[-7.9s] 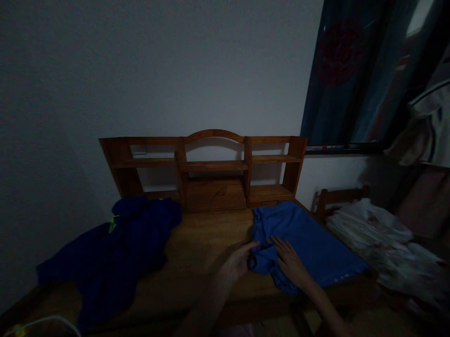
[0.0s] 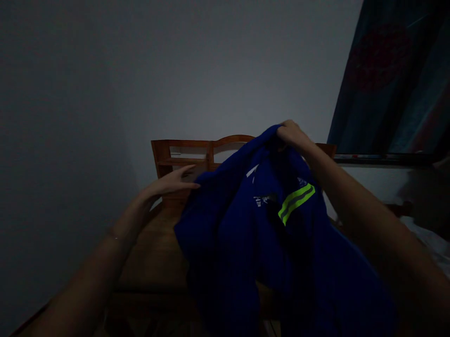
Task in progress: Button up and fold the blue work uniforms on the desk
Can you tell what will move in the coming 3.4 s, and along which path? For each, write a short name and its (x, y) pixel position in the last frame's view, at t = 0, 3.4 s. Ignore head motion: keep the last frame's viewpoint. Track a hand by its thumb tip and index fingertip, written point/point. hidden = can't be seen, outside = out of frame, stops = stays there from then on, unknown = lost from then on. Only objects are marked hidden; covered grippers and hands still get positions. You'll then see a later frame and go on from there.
dark blue work jacket with reflective stripes: (264, 234) (240, 199)
left hand: (194, 182)/(194, 167) (230, 106)/(224, 76)

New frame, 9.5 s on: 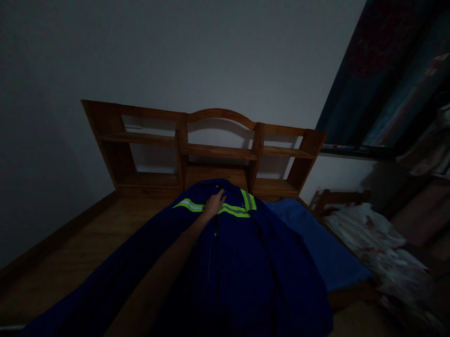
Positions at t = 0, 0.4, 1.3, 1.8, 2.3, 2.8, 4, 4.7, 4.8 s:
dark blue work jacket with reflective stripes: (225, 257) (224, 260) (228, 255) (217, 250) (214, 251) (217, 246) stops
left hand: (225, 199)/(224, 195) (226, 206)/(220, 199) (219, 209)/(218, 207) (213, 214)/(215, 205) (215, 218)/(214, 214) (215, 213)/(212, 213) stops

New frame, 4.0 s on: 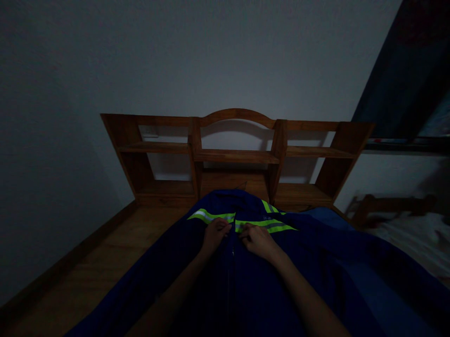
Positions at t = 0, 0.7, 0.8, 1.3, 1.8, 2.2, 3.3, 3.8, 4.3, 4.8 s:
left hand: (231, 226)/(228, 225) (232, 226)/(228, 225) (233, 226)/(229, 225) (234, 228)/(235, 228) (239, 227)/(236, 229) (237, 230)/(235, 232) (236, 229)/(232, 229) (235, 231)/(232, 229) (237, 230)/(237, 226) (238, 232)/(236, 226)
right hand: (247, 238)/(239, 239) (244, 238)/(240, 238) (244, 230)/(237, 230) (241, 228)/(237, 227) (240, 232)/(240, 230) (240, 234)/(239, 231) (242, 231)/(239, 229) (241, 232)/(239, 229) (242, 227)/(241, 229) (243, 227)/(241, 229)

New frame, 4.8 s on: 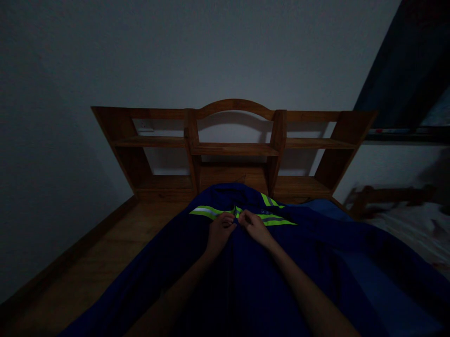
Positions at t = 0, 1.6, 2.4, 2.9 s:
dark blue work jacket with reflective stripes: (234, 263) (236, 278) (235, 291) (238, 304)
left hand: (237, 225)/(235, 219) (100, 211)/(106, 204) (196, 252)/(198, 240) (229, 266)/(228, 262)
right hand: (242, 219)/(240, 222) (245, 225)/(243, 228) (244, 227)/(241, 228) (258, 287)/(245, 287)

